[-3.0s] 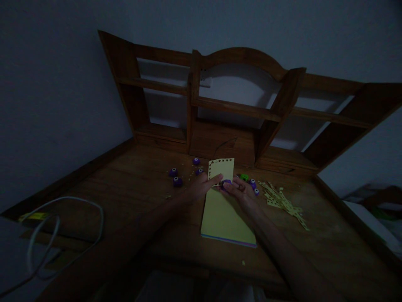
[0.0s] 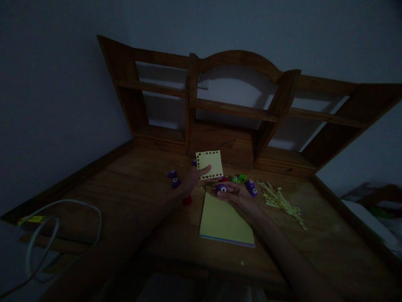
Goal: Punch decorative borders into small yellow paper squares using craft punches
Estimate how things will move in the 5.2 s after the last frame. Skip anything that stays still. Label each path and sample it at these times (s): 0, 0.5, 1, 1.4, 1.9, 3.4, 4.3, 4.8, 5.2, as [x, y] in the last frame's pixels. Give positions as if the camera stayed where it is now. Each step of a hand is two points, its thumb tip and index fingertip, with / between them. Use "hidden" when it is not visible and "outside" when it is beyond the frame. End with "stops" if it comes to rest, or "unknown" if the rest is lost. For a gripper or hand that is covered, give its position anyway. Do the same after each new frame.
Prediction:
small yellow punched paper square: [210, 164] [206, 160] [206, 159] [206, 159] [206, 160] [217, 169] [218, 172] [217, 171] [214, 176]
purple craft punch: [222, 189] [222, 189] [222, 188] [223, 187] [230, 180] [238, 174] [236, 175] [235, 175] [232, 179]
left hand: [212, 167]/[216, 166] [210, 164]/[215, 166] [209, 162]/[215, 167] [210, 165]/[209, 174] [215, 172]/[213, 172] [209, 167]/[210, 170] [211, 167]/[212, 170] [210, 167]/[210, 163] [220, 177]/[219, 173]
right hand: [219, 194]/[217, 186] [219, 192]/[217, 185] [219, 192]/[217, 186] [221, 191]/[219, 185] [228, 180]/[225, 178] [243, 173]/[237, 169] [241, 175]/[236, 172] [240, 175]/[235, 174] [233, 180]/[229, 176]

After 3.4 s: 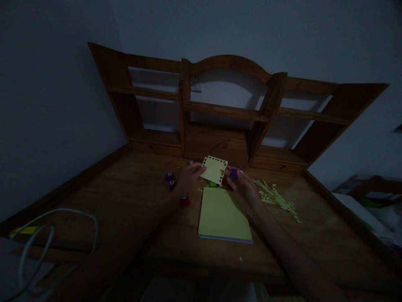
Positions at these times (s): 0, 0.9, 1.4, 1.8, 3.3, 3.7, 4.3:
small yellow punched paper square: [214, 169] [214, 172] [213, 171] [211, 177] [207, 183] stops
purple craft punch: [234, 174] [232, 175] [231, 175] [228, 179] stops
left hand: [206, 167]/[206, 171] [207, 168]/[209, 171] [206, 168]/[206, 164] [216, 177]/[215, 173] [208, 177]/[211, 175] unknown
right hand: [238, 172]/[233, 169] [237, 174]/[232, 172] [236, 174]/[230, 173] [229, 180]/[225, 176] stops

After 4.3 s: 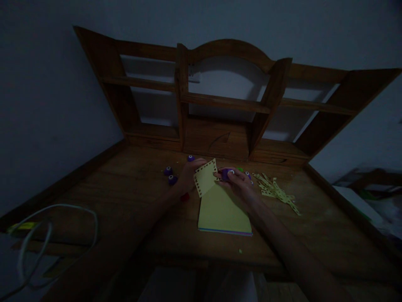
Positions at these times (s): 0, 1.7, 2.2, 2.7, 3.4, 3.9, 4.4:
small yellow punched paper square: [206, 178] [215, 167] [216, 166] [215, 167] [202, 150] [197, 146] [188, 142]
purple craft punch: [227, 174] [242, 166] [242, 166] [248, 161] [240, 172] [239, 175] [237, 177]
right hand: [230, 173]/[224, 170] [251, 160]/[245, 161] [251, 161]/[246, 161] [253, 157]/[246, 156] [236, 172]/[236, 169] [236, 171]/[234, 170] [179, 198]/[184, 187]

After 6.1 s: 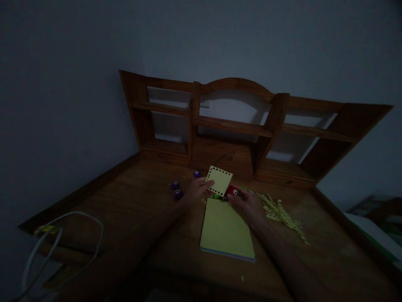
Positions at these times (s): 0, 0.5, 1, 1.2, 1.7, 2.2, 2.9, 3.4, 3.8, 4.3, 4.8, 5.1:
small yellow punched paper square: [218, 180] [219, 179] [216, 179] [217, 179] [218, 179] [219, 180] [222, 185] [222, 186] [223, 187] [222, 189] [222, 186] [224, 185]
red craft punch: [232, 191] [230, 195] [227, 192] [228, 191] [228, 192] [227, 195] [226, 198] stops
left hand: [215, 182]/[216, 184] [217, 186]/[216, 183] [218, 187]/[216, 190] [218, 188]/[216, 191] [219, 191]/[216, 195] [217, 188]/[214, 195] [219, 191]/[216, 195] [219, 193]/[215, 198] [220, 195]/[216, 199] [220, 197]/[217, 200] [221, 195]/[219, 201] [229, 201]/[232, 198]
right hand: [230, 196]/[229, 186] [227, 199]/[228, 190] [228, 198]/[226, 190] [229, 196]/[227, 189] [228, 197]/[227, 189] [227, 199]/[225, 192] [226, 201]/[224, 198] [227, 199]/[225, 199] [226, 199]/[227, 205] stops

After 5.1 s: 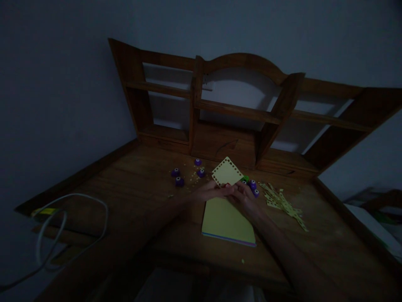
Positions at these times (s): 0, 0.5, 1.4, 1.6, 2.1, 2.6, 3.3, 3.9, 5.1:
small yellow punched paper square: [227, 173] [226, 173] [225, 170] [225, 169] [226, 169] [226, 169] [220, 163] [225, 173] [225, 161]
left hand: [232, 189]/[235, 186] [236, 192]/[236, 178] [224, 174]/[230, 189] [223, 173]/[226, 187] [223, 173]/[225, 187] [222, 173]/[224, 186] [216, 166]/[224, 171] [220, 168]/[230, 177] [222, 170]/[223, 174]
right hand: [229, 188]/[231, 192] [226, 190]/[231, 193] [229, 183]/[226, 187] [227, 185]/[226, 189] [227, 188]/[227, 190] [227, 189]/[229, 189] [228, 187]/[225, 181] [230, 191]/[226, 184] [228, 185]/[227, 180]

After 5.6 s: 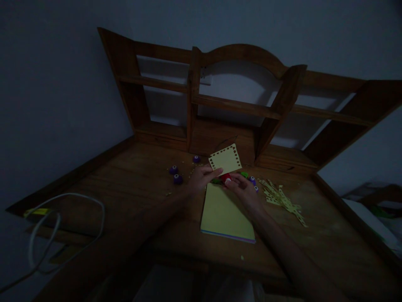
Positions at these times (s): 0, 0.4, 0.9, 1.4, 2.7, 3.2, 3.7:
small yellow punched paper square: [225, 159] [226, 162] [227, 164] [227, 166] [226, 169] [228, 168] [229, 171]
left hand: [222, 171]/[220, 179] [223, 172]/[215, 183] [222, 175]/[219, 185] [222, 177]/[219, 187] [224, 181]/[219, 191] [231, 183]/[234, 177] [233, 189]/[233, 191]
right hand: [227, 181]/[227, 177] [228, 181]/[228, 178] [229, 180]/[228, 180] [228, 182]/[227, 182] [227, 184]/[227, 189] [229, 182]/[229, 185] [228, 185]/[230, 195]

